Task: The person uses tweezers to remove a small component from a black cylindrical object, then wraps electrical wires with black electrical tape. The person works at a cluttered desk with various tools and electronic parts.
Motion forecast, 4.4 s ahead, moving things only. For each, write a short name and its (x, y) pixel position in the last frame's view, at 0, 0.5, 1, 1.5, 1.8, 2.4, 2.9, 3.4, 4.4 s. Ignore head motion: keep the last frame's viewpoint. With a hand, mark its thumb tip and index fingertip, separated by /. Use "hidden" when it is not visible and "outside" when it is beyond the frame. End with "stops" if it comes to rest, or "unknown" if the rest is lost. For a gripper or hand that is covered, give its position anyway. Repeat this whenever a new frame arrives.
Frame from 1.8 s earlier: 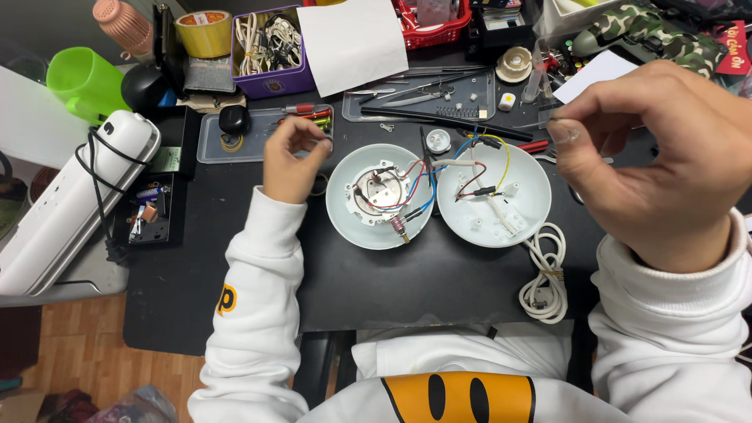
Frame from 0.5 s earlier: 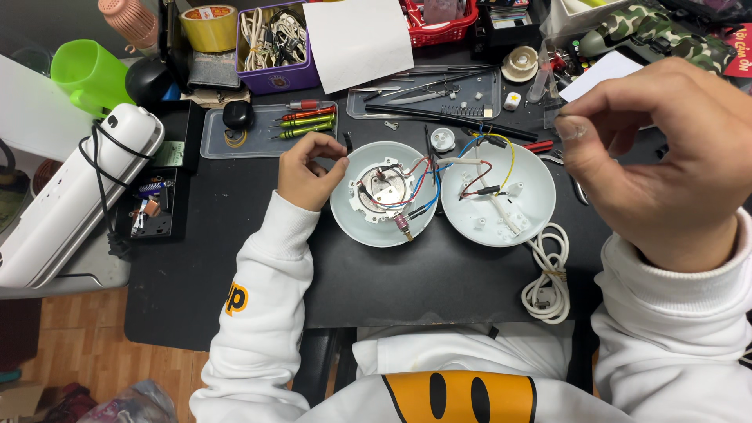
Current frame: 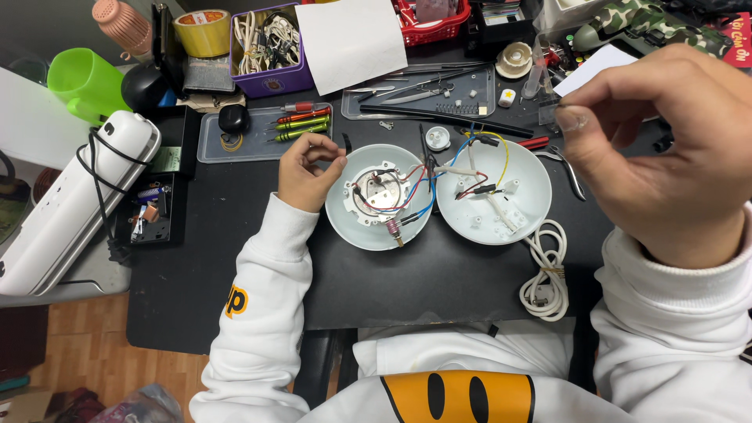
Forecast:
strip of black electrical tape: (549, 114) (559, 107) (568, 101) (561, 104) (543, 109) (516, 120) (507, 129) (512, 141) (512, 147)
bundle of colored appliance wires: (475, 161) (475, 161) (475, 161) (479, 170) (489, 174) (492, 175) (483, 184) (479, 182) (486, 190)
left hand: (344, 158)/(333, 152) (347, 150)/(342, 141) (386, 131)/(383, 125) (466, 140)/(456, 143) (474, 151)/(474, 151) (481, 169)/(481, 169) (484, 179)/(479, 180) (482, 175)/(477, 177) (485, 182)/(478, 182)
right hand: (563, 96)/(580, 103) (578, 76)/(593, 85) (591, 71)/(602, 83) (582, 82)/(598, 97) (567, 91)/(581, 101) (539, 114)/(553, 115) (523, 128)/(538, 127) (516, 143)/(538, 142) (516, 148)/(545, 145)

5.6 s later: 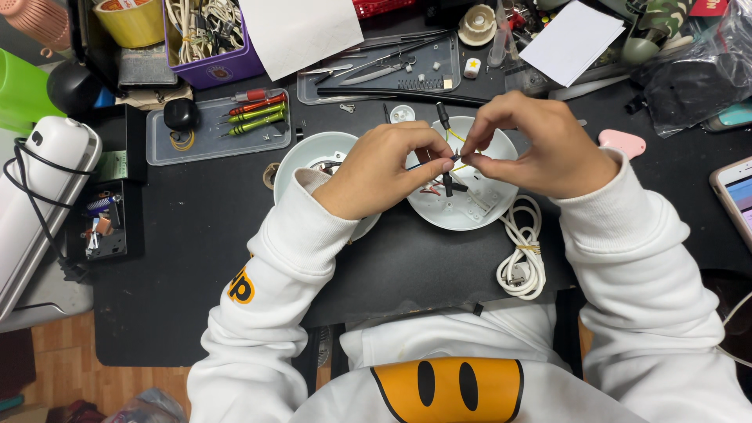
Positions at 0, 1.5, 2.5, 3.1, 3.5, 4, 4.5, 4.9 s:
strip of black electrical tape: (463, 156) (459, 152) (450, 153) (446, 146) stops
left hand: (446, 160)/(450, 160) (443, 154)/(446, 155) (440, 154)/(440, 154) (448, 154)/(445, 142) (437, 140)/(438, 144) (437, 145)/(439, 148) (438, 150)/(436, 150) (436, 144)/(432, 148)
right hand: (467, 153)/(471, 134) (461, 135)/(466, 141) (456, 152)/(456, 145) (456, 148)/(460, 142) (452, 137)/(454, 144) (460, 133)/(459, 148) (454, 140)/(452, 155) (451, 143)/(445, 147)

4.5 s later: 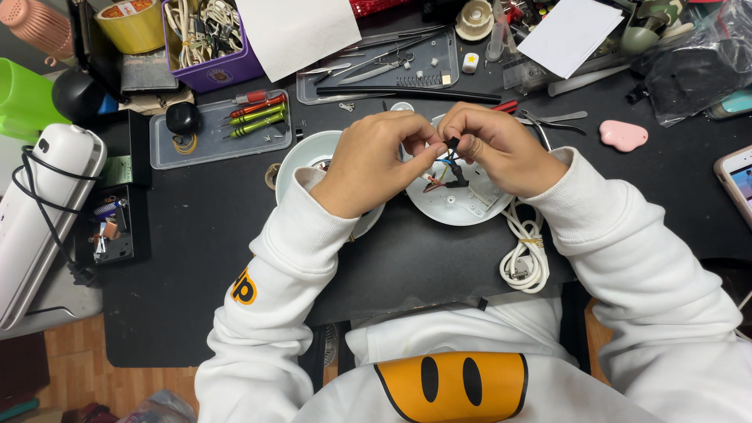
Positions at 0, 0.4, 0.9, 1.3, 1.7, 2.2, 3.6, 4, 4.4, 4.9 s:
strip of black electrical tape: (452, 143) (448, 141) (446, 133) (444, 137) (445, 145) (444, 155) (442, 160) (442, 164) (440, 168) (439, 171)
bundle of colored appliance wires: (454, 167) (450, 167) (451, 164) (451, 164) (451, 168) (450, 173) (447, 176) (446, 179) stops
left hand: (437, 145)/(435, 146) (435, 140)/(431, 144) (431, 133)/(428, 138) (433, 140)/(427, 143) (438, 140)/(444, 132) (436, 150)/(440, 148) (432, 152)/(436, 156) (431, 155)/(431, 160) (432, 162)/(433, 160) (429, 155)/(423, 164)
right hand: (452, 136)/(451, 151) (450, 138)/(444, 143) (447, 144)/(448, 138) (449, 139)/(450, 140) (445, 146)/(447, 145) (443, 157)/(454, 141) (440, 163)/(464, 142) (439, 165)/(464, 145) (436, 167)/(461, 147) (436, 171)/(459, 150)

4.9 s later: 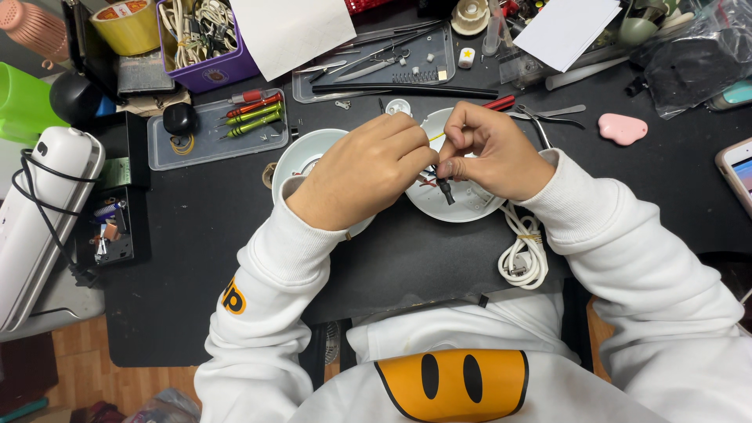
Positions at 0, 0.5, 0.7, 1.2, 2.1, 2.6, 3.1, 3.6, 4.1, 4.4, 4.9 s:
left hand: (424, 153)/(418, 162) (432, 149)/(423, 160) (434, 149)/(423, 160) (442, 147)/(422, 161) (435, 139)/(419, 156) (427, 149)/(417, 154) (425, 158)/(418, 162) (427, 159)/(418, 165) (429, 153)/(419, 160) (428, 146)/(418, 154) (427, 142)/(416, 152)
right hand: (432, 168)/(456, 147) (434, 171)/(458, 149) (434, 172)/(457, 152) (432, 173)/(452, 154) (430, 167)/(440, 161) (434, 163)/(440, 157) (435, 170)/(438, 160) (437, 171)/(441, 164) (439, 166)/(443, 164) (439, 158)/(443, 155) (441, 154)/(446, 149)

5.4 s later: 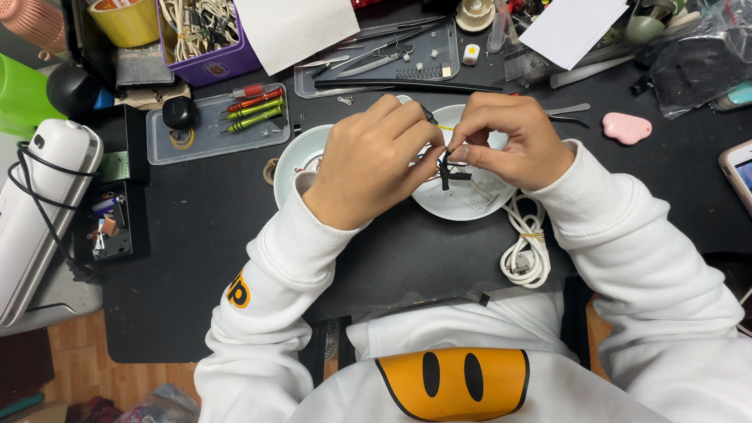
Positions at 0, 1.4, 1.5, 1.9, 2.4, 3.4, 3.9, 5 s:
strip of black electrical tape: (447, 153) (445, 141) (445, 142) (447, 144) (452, 151) (449, 139) stops
left hand: (436, 137)/(430, 143) (437, 143)/(436, 145) (437, 144)/(438, 144) (440, 149)/(446, 146) (446, 158)/(445, 157) (435, 136)/(432, 141) (446, 145)/(436, 147) (436, 136)/(422, 146)
right hand: (446, 150)/(451, 148) (442, 136)/(451, 136) (442, 138)/(450, 138) (439, 141)/(453, 138) (440, 158)/(445, 134) (455, 141)/(459, 141) (458, 134)/(462, 137) (458, 134)/(465, 140)

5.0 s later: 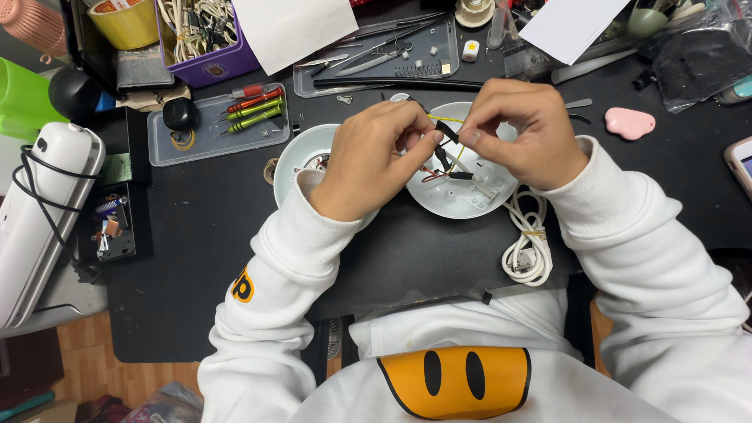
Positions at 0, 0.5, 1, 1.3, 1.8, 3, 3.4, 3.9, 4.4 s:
strip of black electrical tape: (448, 132) (443, 143) (453, 143) (450, 141) (446, 153) (455, 145) (451, 143) (454, 140) (456, 137)
left hand: (436, 134)/(421, 144) (441, 140)/(434, 148) (442, 142)/(441, 148) (444, 145)/(438, 151) (446, 152)/(443, 152) (449, 151)/(434, 159) (448, 157)/(446, 156) (446, 148)/(448, 152) (447, 144)/(442, 151)
right hand: (458, 131)/(464, 137) (450, 141)/(451, 149) (464, 124)/(466, 130) (449, 139)/(452, 132) (444, 150)/(452, 143) (458, 144)/(452, 127) (452, 143)/(460, 136) (457, 128)/(449, 132) (458, 125)/(464, 129)

